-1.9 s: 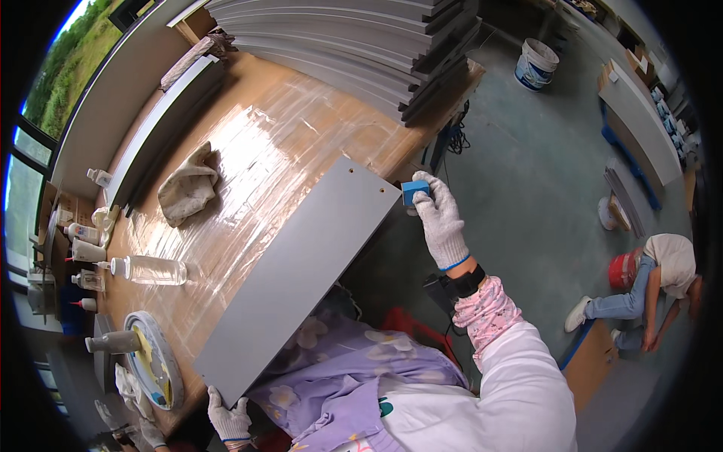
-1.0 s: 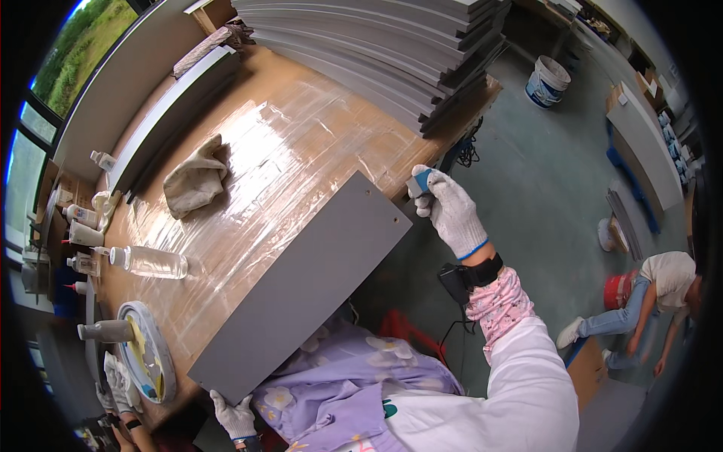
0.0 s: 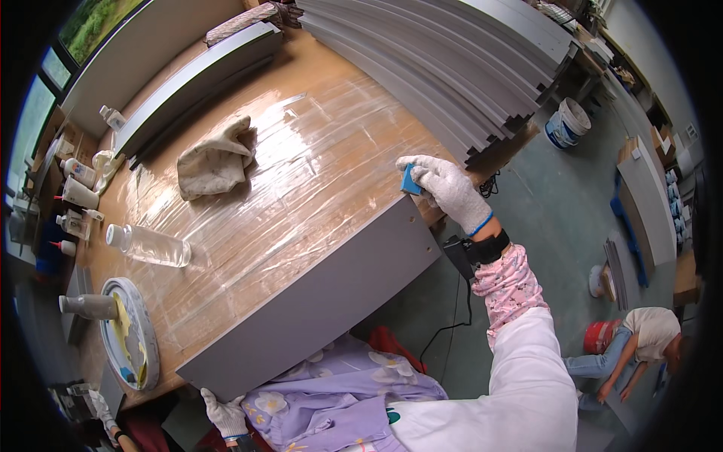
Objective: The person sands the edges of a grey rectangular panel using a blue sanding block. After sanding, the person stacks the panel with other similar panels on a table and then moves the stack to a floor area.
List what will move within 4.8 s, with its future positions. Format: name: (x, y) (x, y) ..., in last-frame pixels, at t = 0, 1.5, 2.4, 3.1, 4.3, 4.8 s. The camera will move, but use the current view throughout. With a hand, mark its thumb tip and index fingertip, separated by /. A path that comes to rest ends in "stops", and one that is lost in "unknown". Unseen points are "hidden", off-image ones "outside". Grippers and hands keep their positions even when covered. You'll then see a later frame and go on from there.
blue sanding block: (411, 180) (464, 222) (466, 216) (357, 310) (281, 367) (256, 385)
grey rectangular panel: (319, 297) (320, 275) (320, 275) (323, 276) (277, 307) (264, 316)
left hand: (199, 390)/(209, 378) (195, 376)/(199, 366) (195, 378)/(199, 367) (198, 374)/(202, 363) (203, 377)/(213, 368) (197, 381)/(224, 375)
right hand: (414, 173)/(401, 167) (456, 224)/(475, 200) (462, 218)/(477, 197) (356, 318)/(355, 297) (295, 367)/(266, 360) (270, 384)/(238, 380)

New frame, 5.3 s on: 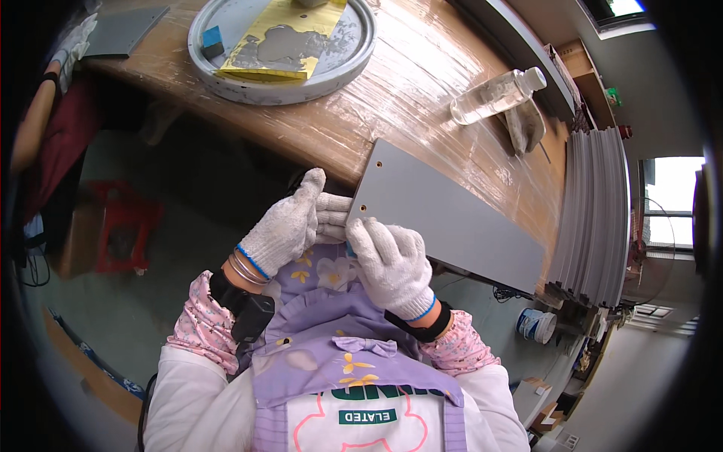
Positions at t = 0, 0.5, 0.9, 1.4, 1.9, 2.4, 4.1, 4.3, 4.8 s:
blue sanding block: (351, 249) (368, 254) (360, 248) (500, 254) (490, 265) (439, 264) (525, 298) stops
grey rectangular panel: (463, 226) (460, 222) (463, 227) (468, 225) (462, 228) (464, 230) (476, 243) stops
left hand: (317, 169)/(355, 208) (310, 169)/(356, 210) (309, 170)/(354, 208) (406, 264)/(408, 217) (308, 185)/(302, 168) (334, 192)/(338, 193) (327, 180)/(323, 185) stops
right hand: (359, 259)/(354, 227) (376, 263)/(370, 231) (369, 256)/(365, 226) (506, 258)/(509, 238) (490, 270)/(503, 253) (433, 272)/(452, 255) (524, 296)/(535, 297) stops

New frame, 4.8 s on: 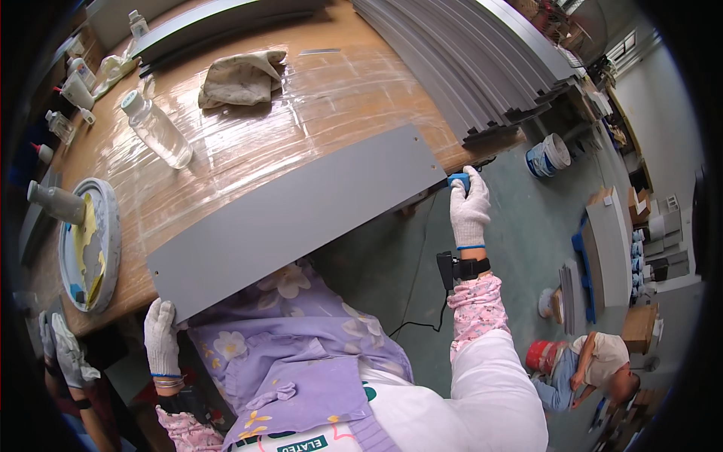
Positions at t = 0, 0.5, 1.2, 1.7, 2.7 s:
blue sanding block: (459, 182) (454, 175) (327, 155) (275, 165) (205, 205)
grey rectangular panel: (303, 217) (292, 220) (276, 226) (285, 236) (274, 232)
left hand: (166, 301)/(176, 299) (168, 302)/(180, 298) (185, 297)/(199, 287) (193, 306)/(203, 297) (189, 302)/(202, 291)
right hand: (456, 182)/(468, 167) (460, 171)/(464, 160) (346, 145)/(350, 133) (305, 171)/(296, 142) (251, 194)/(229, 173)

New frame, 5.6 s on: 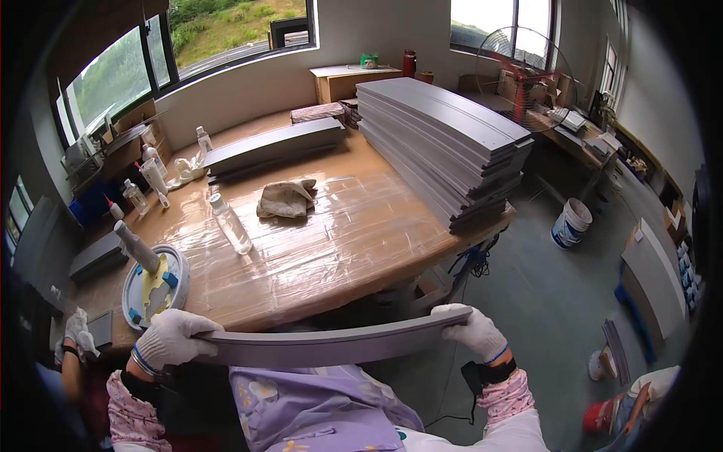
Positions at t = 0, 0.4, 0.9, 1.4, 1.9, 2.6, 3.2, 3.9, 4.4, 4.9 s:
grey rectangular panel: (337, 345) (325, 322) (451, 99) (427, 99) (435, 105) (429, 109) stops
left hand: (214, 354)/(217, 333) (213, 211)/(213, 187) (216, 312)/(208, 286) (183, 324)/(176, 301) (199, 324)/(192, 302) (182, 368)/(172, 343) (235, 349)/(228, 324) (264, 341)/(267, 304) (258, 340)/(276, 304) (257, 339)/(276, 303)
right hand: (437, 333)/(434, 306) (480, 344)/(474, 343) (538, 139)/(530, 140) (495, 116)/(489, 116) (509, 122)/(521, 123) (467, 175)/(492, 153) (415, 435)/(422, 434) (407, 409)/(415, 417) outside outside

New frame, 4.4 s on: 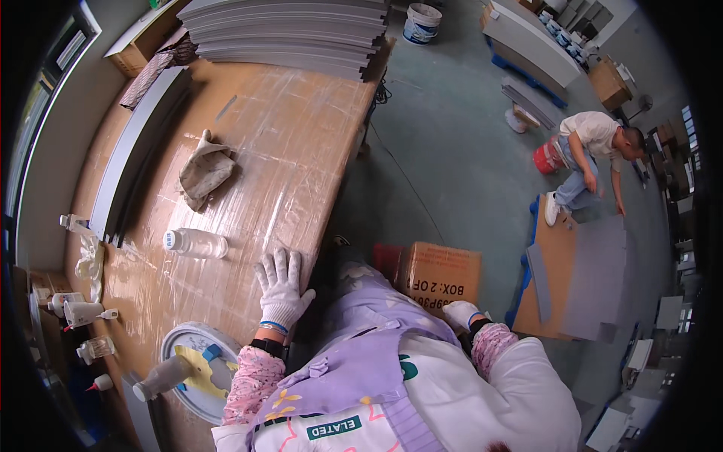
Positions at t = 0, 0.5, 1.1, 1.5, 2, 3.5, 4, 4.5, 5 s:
grey rectangular panel: outside outside outside outside outside outside outside outside (288, 5)
right hand: (448, 314)/(449, 316) (459, 341)/(457, 349) (461, 341)/(461, 347) (471, 343)/(468, 352) (479, 341)/(479, 348) (433, 77)/(422, 78) (389, 15)/(380, 23) (396, 15)/(393, 24) (427, 35)/(414, 52)

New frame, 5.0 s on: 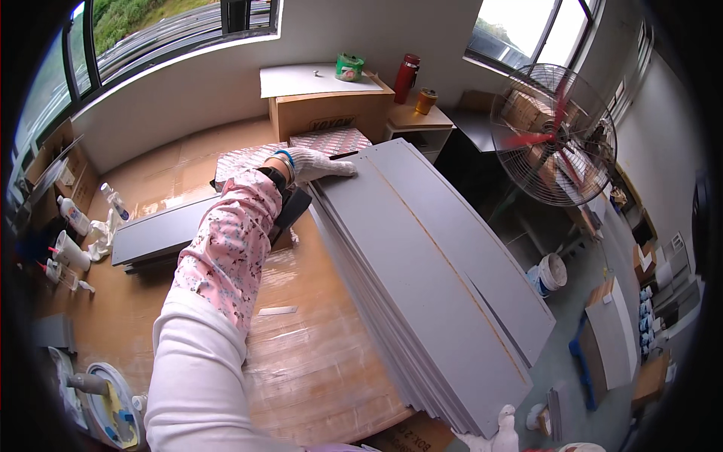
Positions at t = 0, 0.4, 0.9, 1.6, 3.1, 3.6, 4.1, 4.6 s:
grey rectangular panel: (427, 288) (433, 315) (437, 313) (431, 314) (431, 371) outside outside hidden
stack of grey panels: (416, 296) (419, 318) (420, 316) (414, 317) (412, 361) (362, 444) outside outside
left hand: (353, 169)/(336, 171) (350, 198)/(329, 202) (373, 169)/(366, 170) (360, 189)/(351, 189) (327, 213)/(330, 223) (229, 413)/(239, 401) outside unknown
right hand: (505, 410)/(471, 428) (530, 416)/(492, 419) (479, 441)/(502, 418) (516, 419)/(494, 413) (539, 430)/(522, 417) outside/(518, 449) outside/(508, 442) outside

